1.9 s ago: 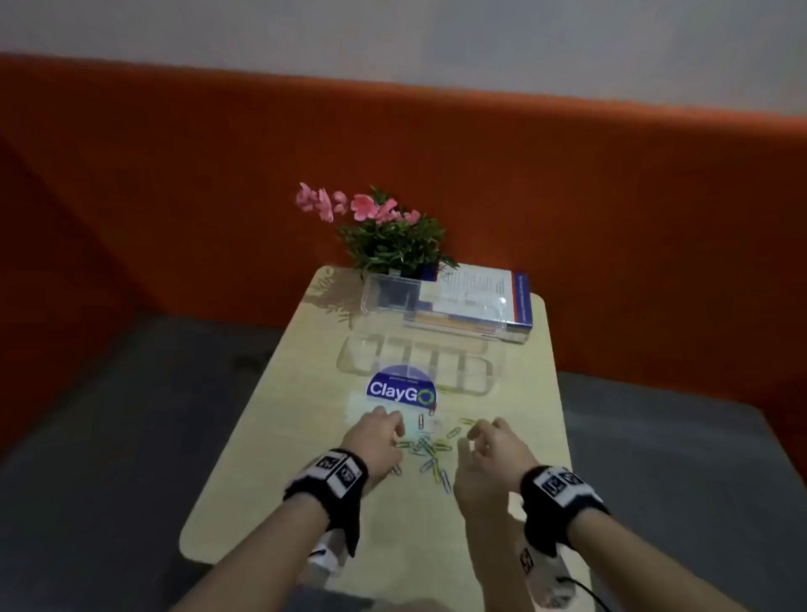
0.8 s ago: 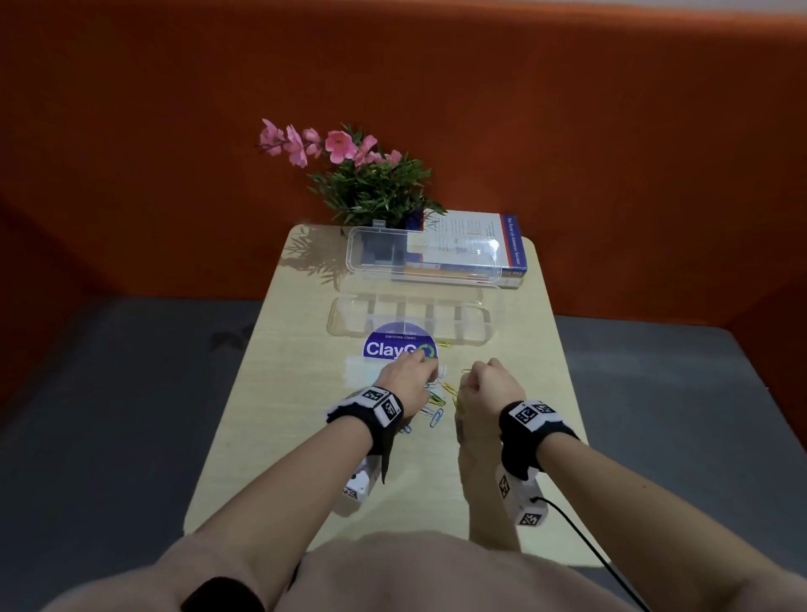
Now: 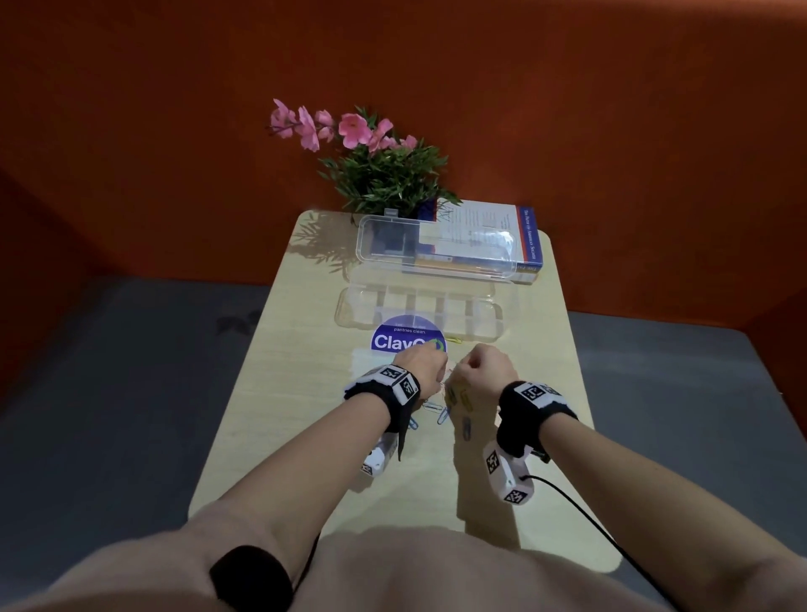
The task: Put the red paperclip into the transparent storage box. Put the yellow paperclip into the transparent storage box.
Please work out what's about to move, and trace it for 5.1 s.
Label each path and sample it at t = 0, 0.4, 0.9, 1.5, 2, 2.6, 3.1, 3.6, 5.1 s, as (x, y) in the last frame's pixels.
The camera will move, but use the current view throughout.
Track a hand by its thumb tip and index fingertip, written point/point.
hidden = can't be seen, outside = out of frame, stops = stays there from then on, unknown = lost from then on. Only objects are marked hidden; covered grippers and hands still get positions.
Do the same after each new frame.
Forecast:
white paperclips: hidden hidden hidden hidden hidden (558, 410) (473, 336) (424, 284) (363, 304)
left hand: (434, 380)/(436, 375) (429, 355)/(432, 343) (371, 359)/(380, 357) (395, 356)/(407, 354) (511, 378)/(500, 372) (503, 383)/(494, 376) (371, 276)/(376, 287) (364, 265)/(373, 278) (386, 368)/(389, 368)
right hand: (466, 366)/(462, 369) (455, 389)/(456, 389) (425, 400)/(432, 398) (448, 402)/(450, 407) (544, 402)/(545, 399) (556, 402)/(553, 392) (467, 325)/(454, 322) (418, 271)/(408, 272) (442, 372)/(442, 363)

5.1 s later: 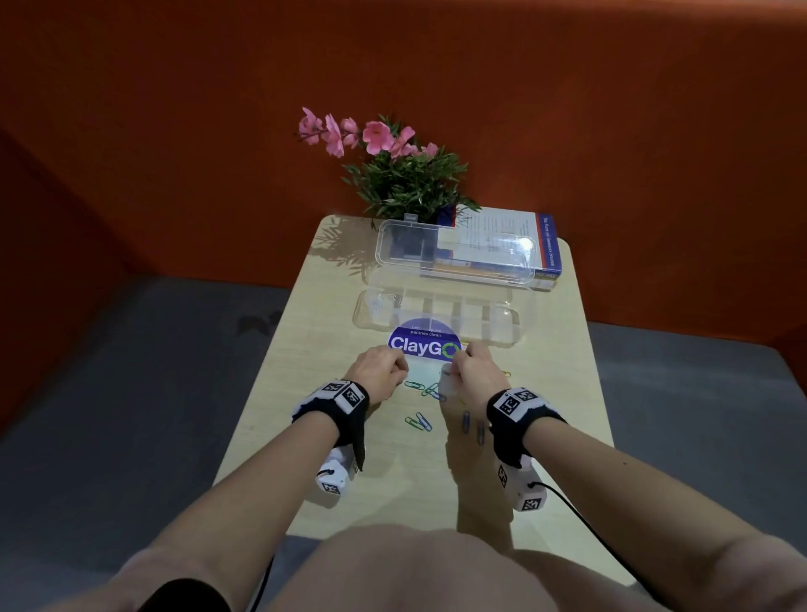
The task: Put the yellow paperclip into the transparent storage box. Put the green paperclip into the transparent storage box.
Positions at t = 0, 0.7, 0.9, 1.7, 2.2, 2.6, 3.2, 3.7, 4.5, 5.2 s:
red paperclip: hidden (461, 373) hidden hidden hidden hidden (425, 308) stops
left hand: (402, 369)/(404, 369) (401, 376)/(386, 378) (400, 387)/(383, 380) (396, 369)/(396, 368) (400, 306)/(417, 311) (417, 267)/(425, 279) (372, 319)/(386, 328) (402, 364)/(415, 369) (468, 403)/(478, 383) (452, 385)/(455, 386)
right hand: (456, 376)/(457, 367) (459, 343)/(469, 362) (455, 371)/(461, 379) (552, 364)/(561, 371) (515, 393)/(505, 391) (504, 366)/(485, 350) (447, 283)/(430, 270) (490, 357)/(475, 340) (531, 360)/(515, 357) (502, 370)/(506, 369)

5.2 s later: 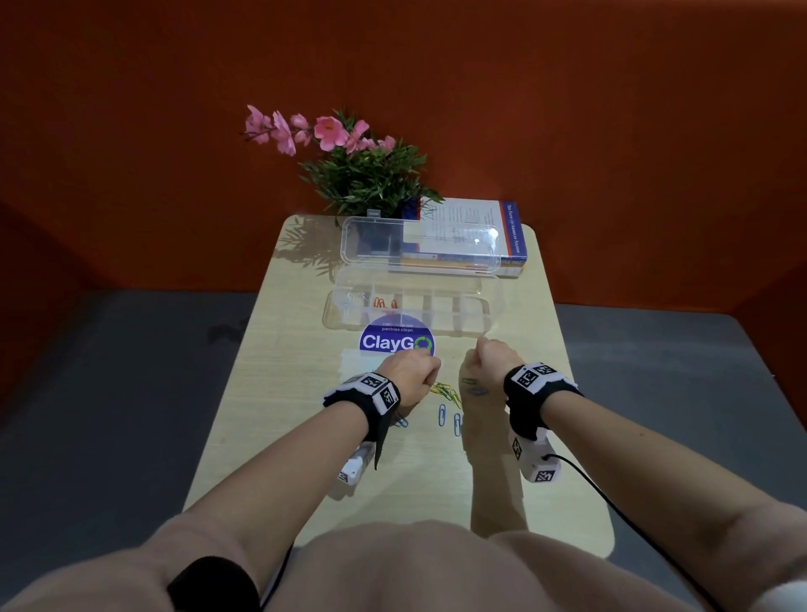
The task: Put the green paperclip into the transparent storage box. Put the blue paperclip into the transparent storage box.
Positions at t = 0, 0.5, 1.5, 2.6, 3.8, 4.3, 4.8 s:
yellow paperclips: (448, 392) (448, 392) hidden (484, 366) (412, 303) stops
left hand: (426, 379)/(428, 380) (436, 370)/(449, 366) (447, 383)/(441, 374) (414, 320)/(413, 324) (366, 281)/(381, 286) (388, 385)/(392, 371) (387, 379)/(388, 375)
right hand: (474, 359)/(478, 358) (479, 374)/(471, 371) (464, 394)/(472, 406) (464, 363)/(473, 358) (425, 271)/(423, 276) (473, 377)/(474, 373) (471, 375)/(472, 377)

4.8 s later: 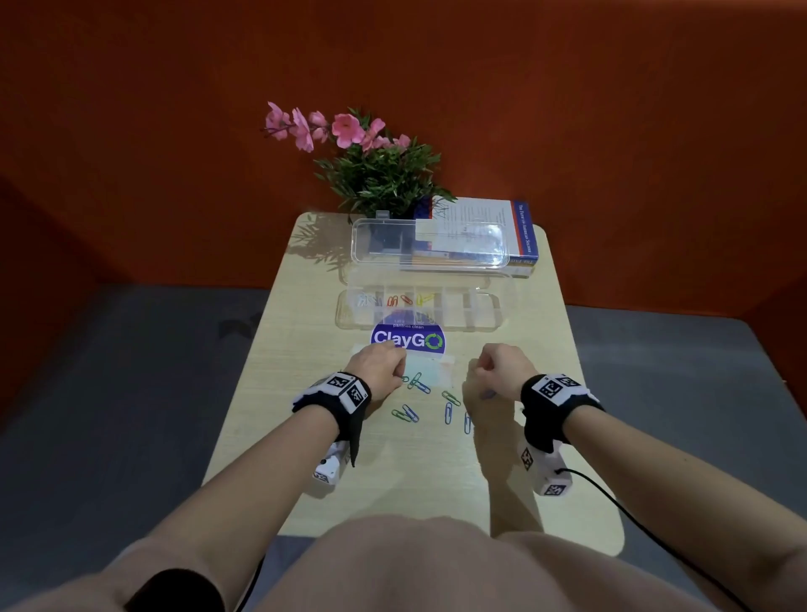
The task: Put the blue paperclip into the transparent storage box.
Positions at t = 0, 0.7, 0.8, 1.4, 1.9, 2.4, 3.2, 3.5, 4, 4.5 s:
green paperclip: (400, 415) (400, 415) (400, 415) (400, 415) hidden hidden (503, 311) (487, 306) (461, 299) (461, 299)
left hand: (399, 375)/(399, 371) (419, 343)/(416, 362) (435, 362)/(415, 376) (415, 375)/(408, 368) (391, 374)/(391, 369) (393, 324)/(394, 324) (455, 256)/(455, 280) (418, 276)/(431, 286) (402, 383)/(411, 374) (402, 373)/(414, 372)
right hand: (482, 373)/(482, 374) (438, 397)/(453, 393) (447, 393)/(449, 397) (442, 393)/(436, 389) (401, 413)/(397, 407) (413, 400)/(417, 402) (496, 299)/(483, 296) (469, 270)/(462, 271) (485, 397)/(478, 394) (481, 422)/(476, 418)

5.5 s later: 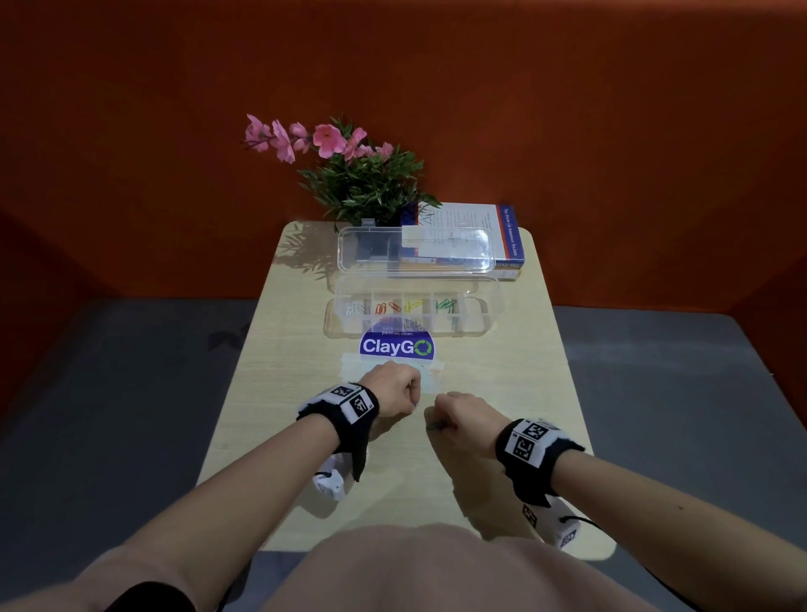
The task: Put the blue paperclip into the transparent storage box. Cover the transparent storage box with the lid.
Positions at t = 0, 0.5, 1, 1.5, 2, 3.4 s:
transparent storage box lid: (415, 251) (415, 251) (415, 251) (415, 251) (417, 248) (420, 297)
left hand: (411, 404)/(415, 399) (482, 302)/(484, 292) (456, 284)/(465, 283) (366, 283)/(371, 280) (369, 246)/(346, 261) (370, 329)/(368, 275)
right hand: (446, 425)/(438, 418) (462, 435)/(459, 435) (499, 317)/(502, 314) (482, 274)/(478, 268) (482, 235)/(491, 252) (469, 326)/(470, 275)

